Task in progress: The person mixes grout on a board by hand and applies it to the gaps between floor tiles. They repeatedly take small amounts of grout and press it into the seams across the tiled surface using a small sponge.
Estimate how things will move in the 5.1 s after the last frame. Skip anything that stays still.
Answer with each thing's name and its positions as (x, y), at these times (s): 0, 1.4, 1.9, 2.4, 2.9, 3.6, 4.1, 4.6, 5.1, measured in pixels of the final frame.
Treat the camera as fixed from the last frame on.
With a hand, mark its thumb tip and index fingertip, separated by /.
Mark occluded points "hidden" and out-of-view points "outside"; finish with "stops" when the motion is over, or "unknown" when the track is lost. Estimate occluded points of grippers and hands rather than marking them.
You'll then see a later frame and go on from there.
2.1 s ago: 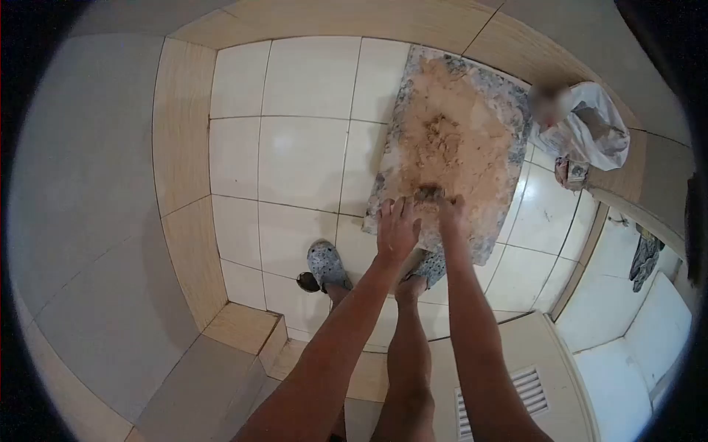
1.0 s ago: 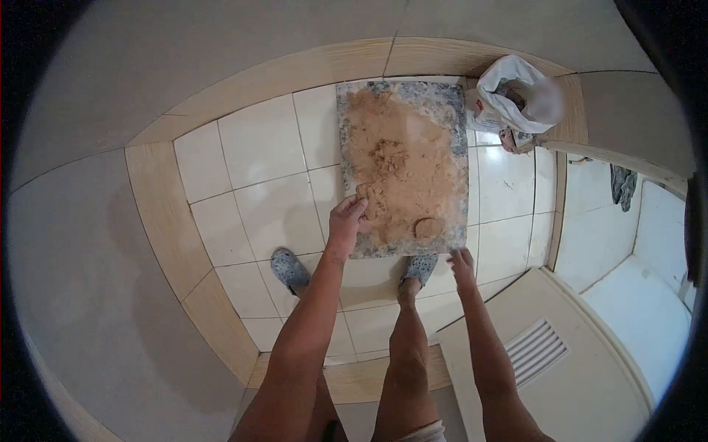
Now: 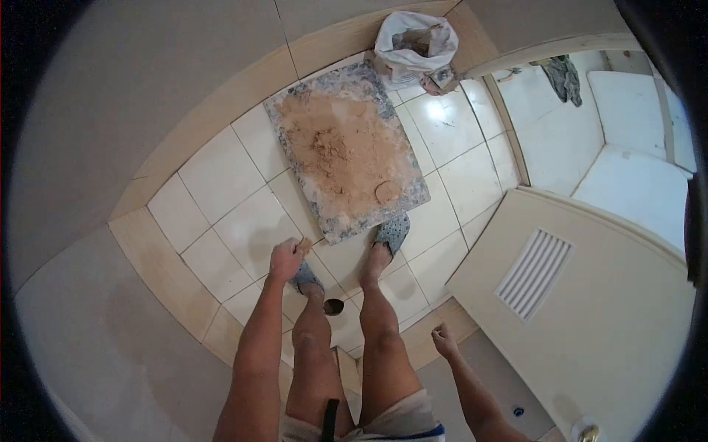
small grout-covered sponge: (303, 245) (263, 302) (298, 236) (320, 142) (293, 159) (181, 199) (182, 190) (175, 183) (180, 178)
left hand: (302, 247)/(297, 247) (262, 307)/(259, 303) (294, 239)/(290, 236) (323, 154)/(324, 146) (290, 159)/(294, 153) (182, 204)/(178, 199) (183, 198)/(184, 189) (179, 190)/(178, 183) (185, 182)/(182, 181)
right hand: (432, 331)/(435, 332) (437, 341)/(436, 341) (410, 312)/(409, 306) (376, 287)/(374, 271) (318, 127)/(320, 123) (280, 198)/(278, 187) stops

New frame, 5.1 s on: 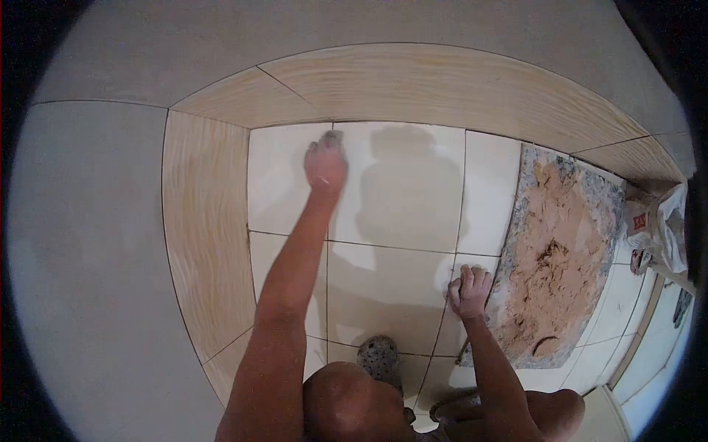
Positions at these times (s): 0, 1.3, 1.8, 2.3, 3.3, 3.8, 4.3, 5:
small grout-covered sponge: (334, 136) (326, 187) (319, 170) (336, 160) (323, 173) (329, 151) (320, 156) (344, 156)
left hand: (338, 149)/(333, 144) (313, 192)/(329, 188) (316, 181)/(320, 168) (331, 168)/(330, 160) (312, 172)/(321, 167) (321, 160)/(330, 154) (305, 166)/(323, 153) (334, 158)/(346, 151)

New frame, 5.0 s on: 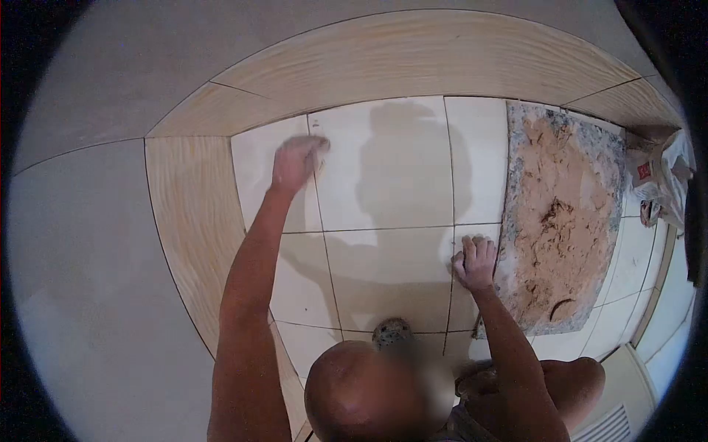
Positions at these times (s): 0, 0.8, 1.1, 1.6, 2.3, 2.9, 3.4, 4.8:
small grout-covered sponge: (322, 146) (318, 176) (311, 205) (300, 192) (315, 165) (315, 194) (311, 201) (557, 234)
left hand: (312, 150)/(323, 141) (307, 181)/(315, 174) (299, 204)/(309, 198) (291, 196)/(299, 192) (302, 174)/(310, 161) (297, 204)/(310, 195) (296, 210)/(310, 198) (548, 245)/(553, 229)
right hand: (461, 255)/(467, 237) (460, 255)/(466, 238) (461, 255)/(467, 238) (461, 255)/(467, 237) (459, 256)/(467, 238) (459, 255)/(467, 237) (456, 258)/(466, 239) (415, 298)/(421, 277)

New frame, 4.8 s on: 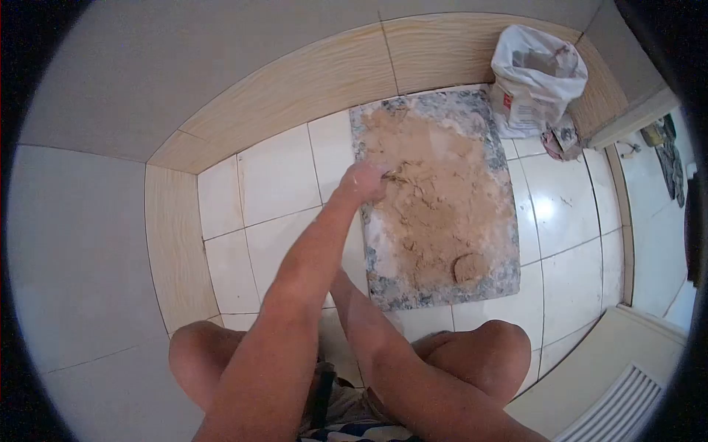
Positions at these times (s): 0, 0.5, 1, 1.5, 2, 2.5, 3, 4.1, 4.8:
small grout-covered sponge: (391, 177) (397, 214) (246, 198) (206, 196) (224, 154) (229, 158) (233, 156) (234, 169) (235, 165)
left hand: (382, 187)/(387, 175) (388, 211)/(397, 205) (238, 201)/(246, 194) (206, 196)/(205, 191) (220, 159)/(224, 151) (225, 165)/(231, 160) (231, 162)/(233, 155) (229, 174)/(233, 167) (229, 170)/(235, 165)
right hand: (303, 268)/(311, 254) (318, 255)/(324, 246) (321, 234)/(326, 224) (322, 225)/(322, 210) stops

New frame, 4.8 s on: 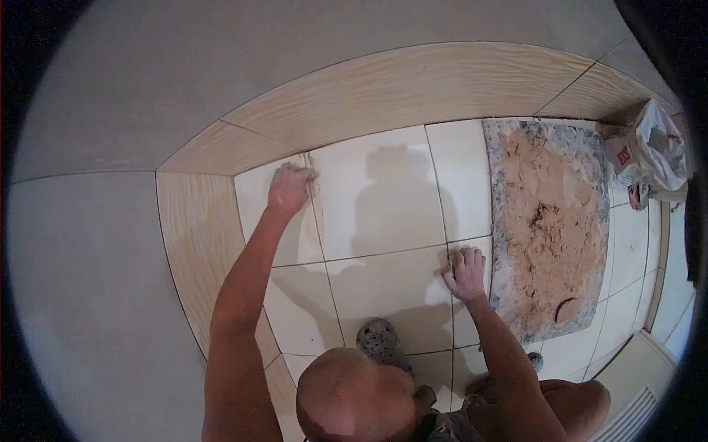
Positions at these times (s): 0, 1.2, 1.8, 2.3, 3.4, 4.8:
small grout-covered sponge: (310, 173) (299, 166) (305, 233) (316, 242) (289, 261) (326, 267)
left hand: (301, 182)/(307, 172) (295, 172)/(301, 164) (300, 243)/(303, 233) (311, 248)/(315, 241) (299, 268)/(301, 260) (319, 276)/(327, 266)

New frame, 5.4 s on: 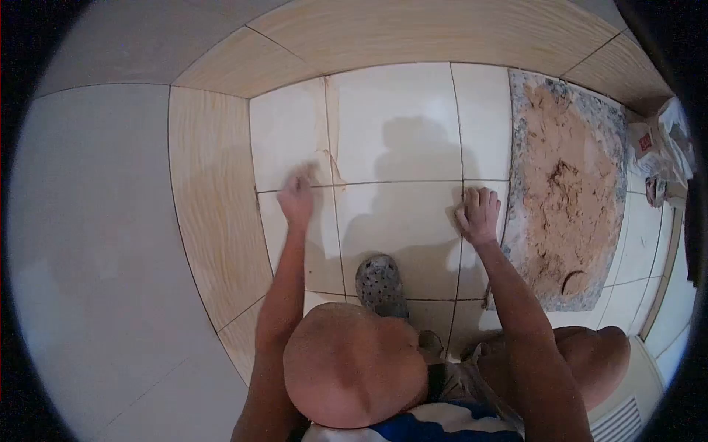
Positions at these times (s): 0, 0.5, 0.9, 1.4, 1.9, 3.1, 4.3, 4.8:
small grout-covered sponge: (309, 172) (334, 190) (318, 152) (329, 109) (334, 80) (322, 186) (321, 191) (304, 188)
left hand: (306, 178)/(307, 169) (320, 191)/(332, 183) (313, 160)/(319, 154) (319, 116)/(329, 109) (327, 87)/(335, 83) (317, 195)/(319, 184) (318, 204)/(320, 197) (296, 197)/(301, 188)

